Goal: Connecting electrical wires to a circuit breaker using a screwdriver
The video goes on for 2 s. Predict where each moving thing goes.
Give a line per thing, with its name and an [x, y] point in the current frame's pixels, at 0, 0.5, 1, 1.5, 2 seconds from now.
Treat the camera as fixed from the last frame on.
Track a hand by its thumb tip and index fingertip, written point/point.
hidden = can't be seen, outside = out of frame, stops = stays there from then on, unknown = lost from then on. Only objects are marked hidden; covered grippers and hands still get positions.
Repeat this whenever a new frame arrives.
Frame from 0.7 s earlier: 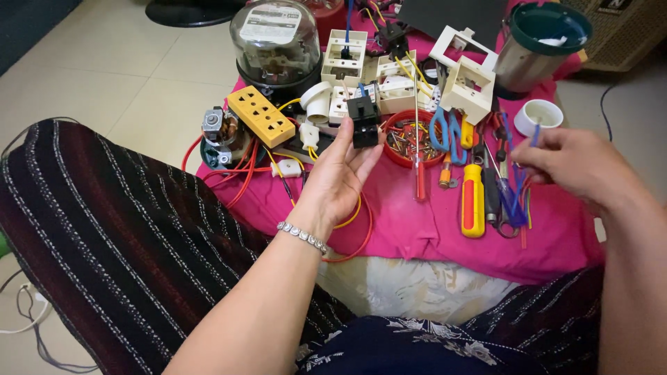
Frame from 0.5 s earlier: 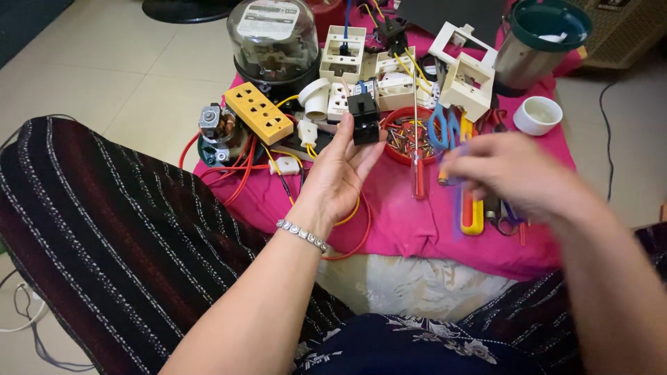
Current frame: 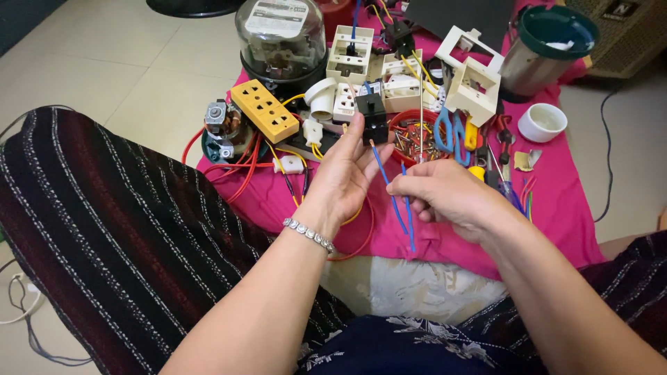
short blue wire: [389, 187] [388, 182] [380, 186] [375, 186] [368, 188]
short blue wire: [407, 206] [420, 195] [399, 202] [532, 193] [531, 177]
left hand: [355, 113]/[371, 125] [369, 114]/[369, 115] [371, 119]/[372, 115] [365, 125]/[380, 120] [369, 119]/[371, 123]
right hand: [394, 189]/[402, 197] [388, 180]/[400, 184] [383, 186]/[388, 188] [524, 172]/[542, 198] [407, 172]/[438, 156]

